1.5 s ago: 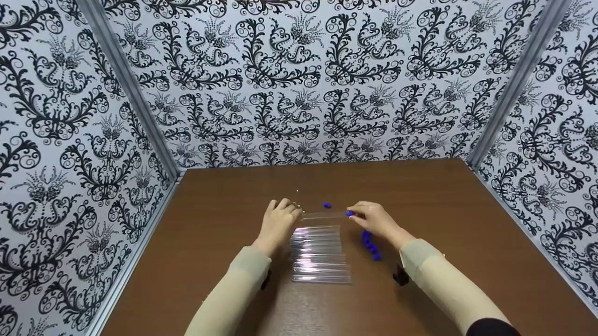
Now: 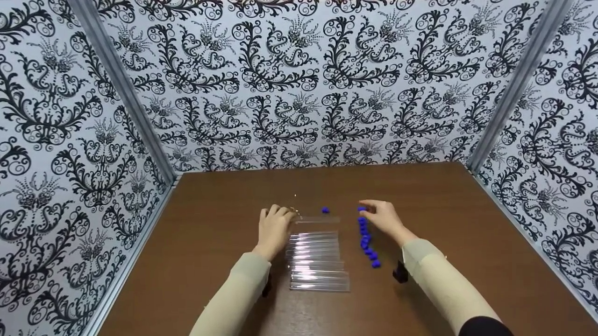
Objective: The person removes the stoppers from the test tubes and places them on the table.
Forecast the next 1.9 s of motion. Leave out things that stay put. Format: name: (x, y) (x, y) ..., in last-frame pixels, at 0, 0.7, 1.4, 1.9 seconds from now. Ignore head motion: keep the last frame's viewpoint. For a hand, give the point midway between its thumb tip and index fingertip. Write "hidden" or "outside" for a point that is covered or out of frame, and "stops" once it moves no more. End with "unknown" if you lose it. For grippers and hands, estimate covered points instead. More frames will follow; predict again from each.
left hand: (298, 222) (294, 229) stops

